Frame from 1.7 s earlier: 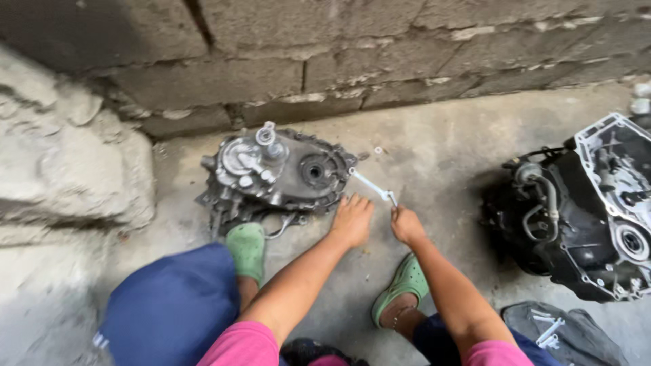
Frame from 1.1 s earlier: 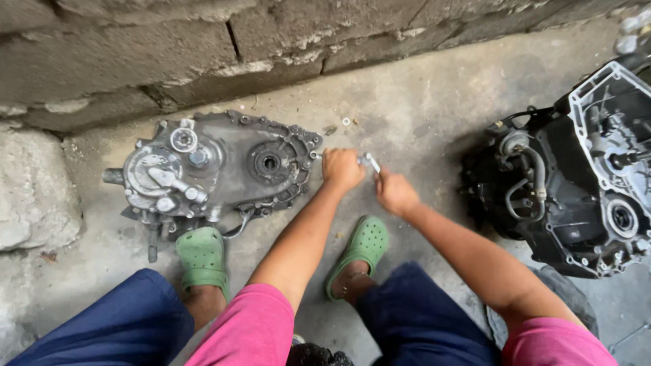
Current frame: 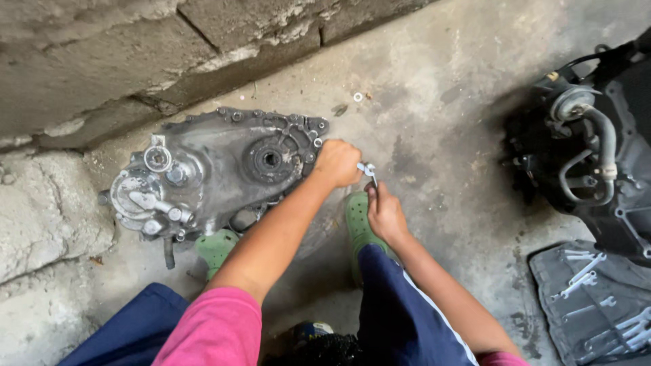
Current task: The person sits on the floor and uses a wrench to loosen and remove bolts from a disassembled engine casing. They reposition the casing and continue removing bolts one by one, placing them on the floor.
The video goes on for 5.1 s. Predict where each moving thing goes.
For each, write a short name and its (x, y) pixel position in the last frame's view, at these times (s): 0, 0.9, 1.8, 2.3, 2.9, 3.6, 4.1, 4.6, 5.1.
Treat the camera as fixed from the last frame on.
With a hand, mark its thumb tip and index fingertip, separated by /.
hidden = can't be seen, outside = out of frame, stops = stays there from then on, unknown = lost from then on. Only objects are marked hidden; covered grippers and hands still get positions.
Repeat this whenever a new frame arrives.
grey metal engine casing: (216, 175) (216, 175) (216, 175) (216, 175) (216, 175) (216, 175) (210, 167) (205, 159) (201, 158)
bright silver combination wrench: (344, 156) (344, 158) (343, 155) (345, 156) (346, 157) (350, 154) (335, 112) (324, 92) (322, 87)
slim steel combination wrench: (376, 189) (376, 192) (382, 181) (385, 182) (386, 182) (390, 175) (382, 120) (375, 95) (373, 87)
left hand: (358, 169)/(350, 166) (369, 154)/(356, 160) (367, 167)/(355, 160) (376, 151)/(364, 159) (375, 162)/(363, 158) (386, 176)/(378, 154) (379, 123)/(362, 102) (371, 95)/(349, 79) (366, 86)/(345, 68)
right hand: (371, 189)/(369, 189) (369, 187)/(367, 189) (376, 175)/(380, 177) (384, 183)/(376, 176) (383, 182)/(389, 185) (384, 176)/(393, 176) (379, 126)/(388, 123) (372, 96)/(380, 96) (366, 90)/(375, 84)

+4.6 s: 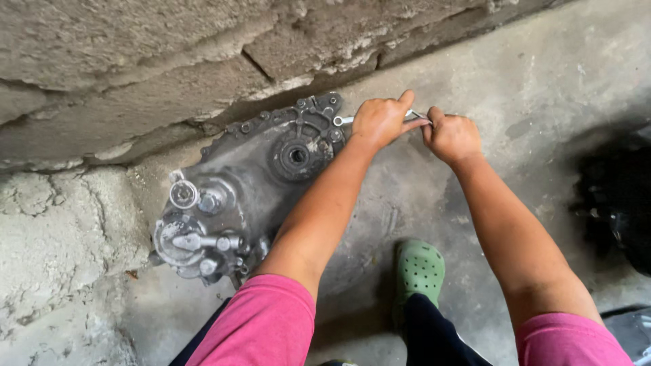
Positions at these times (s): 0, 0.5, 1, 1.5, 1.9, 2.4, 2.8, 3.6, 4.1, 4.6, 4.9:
bright silver combination wrench: (374, 117) (372, 112) (372, 114) (370, 106) (361, 95) (356, 96) (376, 89) (357, 124) (360, 123) (354, 89) (374, 127)
slim steel combination wrench: (429, 121) (427, 112) (429, 113) (429, 91) (417, 76) (407, 69) (428, 90) (395, 163) (406, 154) (414, 65) (417, 154)
left hand: (427, 124)/(403, 105) (422, 113)/(400, 92) (423, 115)/(399, 97) (420, 90)/(393, 82) (414, 80)/(376, 67) (382, 81)/(364, 94) (397, 92)/(388, 96) (383, 129)/(367, 123) (387, 114)/(375, 126) (378, 72)/(372, 79) (404, 118)/(391, 127)
right hand: (425, 122)/(434, 123) (419, 114)/(429, 109) (418, 117)/(426, 111) (416, 96)/(422, 90) (415, 75)/(432, 74) (406, 76)/(421, 69) (420, 89)/(424, 95) (390, 159)/(391, 173) (396, 151)/(400, 163) (421, 61)/(429, 60) (412, 151)/(412, 145)

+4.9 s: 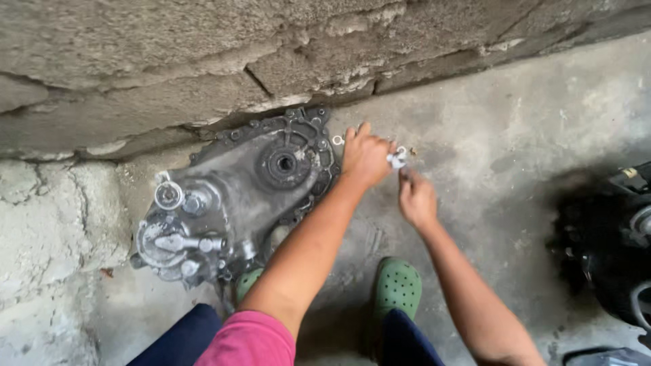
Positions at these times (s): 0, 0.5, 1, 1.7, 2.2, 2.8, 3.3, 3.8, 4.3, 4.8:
bright silver combination wrench: (367, 149) (350, 155) (345, 148) (352, 133) (371, 161) (354, 194) (349, 193) (358, 186) (364, 171) (359, 139)
slim steel combination wrench: (407, 179) (382, 199) (376, 193) (404, 165) (424, 166) (398, 217) (388, 218) (400, 203) (419, 172) (447, 171)
left hand: (397, 144)/(383, 151) (378, 159)/(365, 161) (372, 156)/(359, 154) (374, 134)/(365, 133) (397, 174)/(389, 169) (385, 206)/(370, 207) (379, 207)/(362, 208) (390, 190)/(374, 194) (395, 164)/(383, 173) (384, 129)/(379, 130)
right hand: (402, 176)/(402, 170) (376, 193)/(376, 202) (370, 190)/(370, 198) (394, 155)/(401, 159) (417, 169)/(413, 170) (377, 220)/(377, 225) (366, 220)/(371, 231) (381, 207)/(383, 213) (398, 181)/(400, 187) (431, 175)/(426, 176)

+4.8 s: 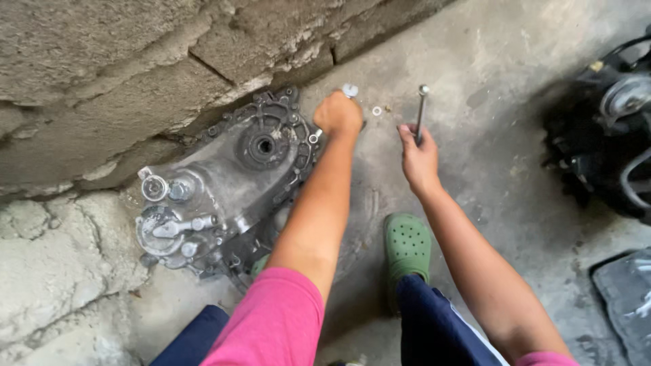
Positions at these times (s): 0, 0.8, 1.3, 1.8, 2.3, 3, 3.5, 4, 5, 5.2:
bright silver combination wrench: (332, 115) (336, 156) (329, 92) (323, 193) (323, 198) (325, 199) (335, 185) stops
slim steel combination wrench: (420, 121) (430, 169) (431, 174) (378, 191) (365, 199) (367, 203) (400, 228) (377, 225) (362, 225) (364, 224)
left hand: (351, 98)/(348, 101) (373, 159)/(356, 162) (359, 69)/(347, 84) (356, 208)/(340, 208) (353, 207)/(339, 208) (354, 212)/(340, 208) (361, 183)/(350, 190) (360, 182)/(351, 187) (359, 190)/(353, 191) (363, 186)/(353, 191)
right hand: (405, 129)/(403, 132) (413, 174)/(409, 179) (417, 178)/(412, 184) (364, 203)/(362, 208) (348, 212)/(357, 217) (371, 208)/(362, 218) (404, 240)/(406, 235) (378, 235)/(380, 244) (352, 234)/(357, 237) (351, 236)/(356, 240)

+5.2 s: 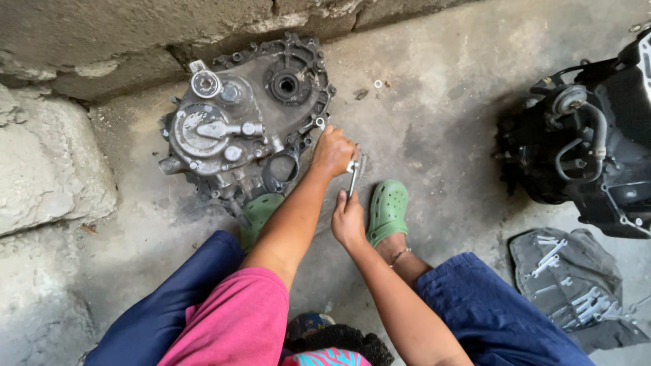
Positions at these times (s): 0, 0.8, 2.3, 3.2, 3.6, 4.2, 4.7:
bright silver combination wrench: (336, 144) (335, 101) (340, 129) (330, 149) (324, 148) (314, 146) (339, 82)
slim steel combination wrench: (352, 185) (383, 164) (385, 161) (364, 169) (360, 164) (336, 168) (403, 170)
left hand: (359, 149)/(348, 153) (357, 85)/(349, 85) (359, 141)/(349, 125) (339, 171)/(338, 167) (335, 170)/(332, 164) (321, 164)/(319, 140) (368, 77)/(359, 75)
right hand: (340, 194)/(340, 199) (379, 170)/(374, 181) (376, 155)/(366, 162) (348, 167)/(346, 172) (343, 165)/(341, 169) (320, 171)/(317, 173) (396, 166)/(385, 168)

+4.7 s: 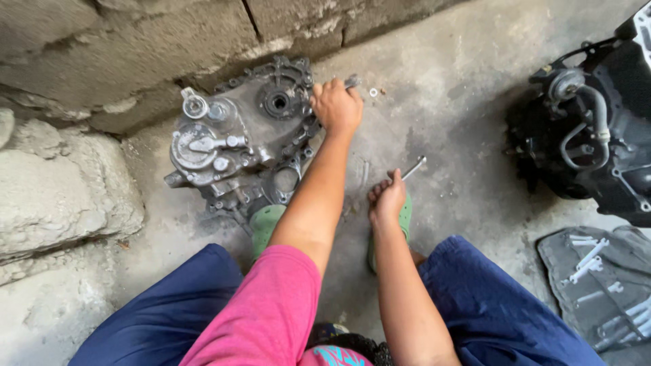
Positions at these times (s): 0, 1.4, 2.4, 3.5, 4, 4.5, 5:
bright silver combination wrench: (332, 98) (305, 172) (306, 173) (315, 146) (301, 177) (296, 176) (317, 128)
slim steel combination wrench: (406, 175) (337, 182) (313, 216) (387, 124) (331, 185) (321, 196) (372, 152)
left hand: (357, 89)/(350, 89) (325, 177)/(316, 177) (317, 192)/(311, 188) (341, 131)/(338, 132) (316, 198)/(311, 191) (315, 194)/(306, 185) (345, 117)/(338, 119)
right hand: (398, 171)/(389, 174) (335, 188)/(329, 203) (302, 220)/(304, 226) (388, 131)/(397, 135) (318, 191)/(316, 195) (303, 205)/(306, 211) (355, 153)/(358, 162)

